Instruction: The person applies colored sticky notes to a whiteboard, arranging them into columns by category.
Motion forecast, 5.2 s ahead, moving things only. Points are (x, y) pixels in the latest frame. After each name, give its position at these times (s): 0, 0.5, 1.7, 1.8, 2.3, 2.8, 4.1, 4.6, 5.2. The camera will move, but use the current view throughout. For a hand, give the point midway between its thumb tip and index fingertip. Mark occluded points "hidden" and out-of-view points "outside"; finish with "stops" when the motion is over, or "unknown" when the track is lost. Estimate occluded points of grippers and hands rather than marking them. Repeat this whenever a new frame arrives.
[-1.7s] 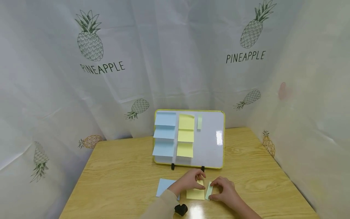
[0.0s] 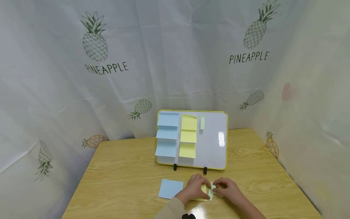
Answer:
narrow light green sticky note: (213, 187) (215, 183) (214, 177) (214, 176) (213, 170) (210, 160) (202, 137) stops
left hand: (213, 197) (214, 197) (214, 193) (214, 193) (214, 191) (213, 187) (200, 141) (201, 138) (201, 137)
right hand: (215, 190) (217, 188) (216, 176) (216, 175) (216, 169) (214, 166) (204, 142) stops

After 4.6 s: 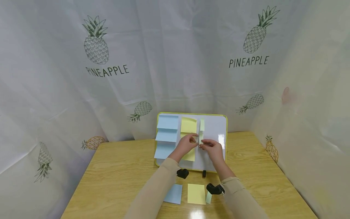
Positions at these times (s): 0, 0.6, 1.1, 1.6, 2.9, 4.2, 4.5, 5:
left hand: (200, 141) (201, 139) (201, 139) (202, 138) (206, 140) (208, 180) (208, 190) (208, 199)
right hand: (202, 144) (202, 145) (202, 145) (202, 145) (216, 171) (215, 193) (214, 198) (211, 198)

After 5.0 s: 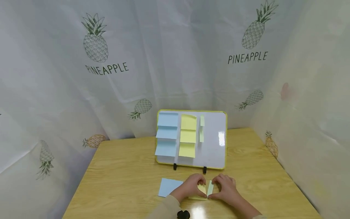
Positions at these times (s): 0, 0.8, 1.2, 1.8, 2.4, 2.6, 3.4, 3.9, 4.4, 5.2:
narrow light green sticky note: (210, 189) (211, 188) (211, 186) (213, 182) (213, 178) (213, 176) (213, 174) (214, 171) (212, 161) (203, 151)
left hand: (208, 195) (210, 196) (211, 196) (212, 195) (212, 195) (212, 194) (212, 194) (212, 194) (208, 180) (199, 155)
right hand: (211, 194) (212, 192) (213, 189) (215, 185) (215, 178) (215, 176) (217, 171) (217, 169) (215, 162) (206, 158)

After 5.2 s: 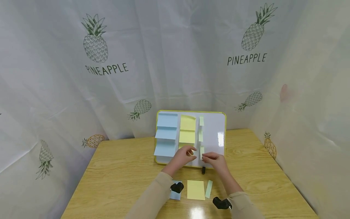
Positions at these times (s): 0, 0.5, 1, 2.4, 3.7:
right hand: (205, 158) (202, 159) (202, 159) (211, 171) (216, 178)

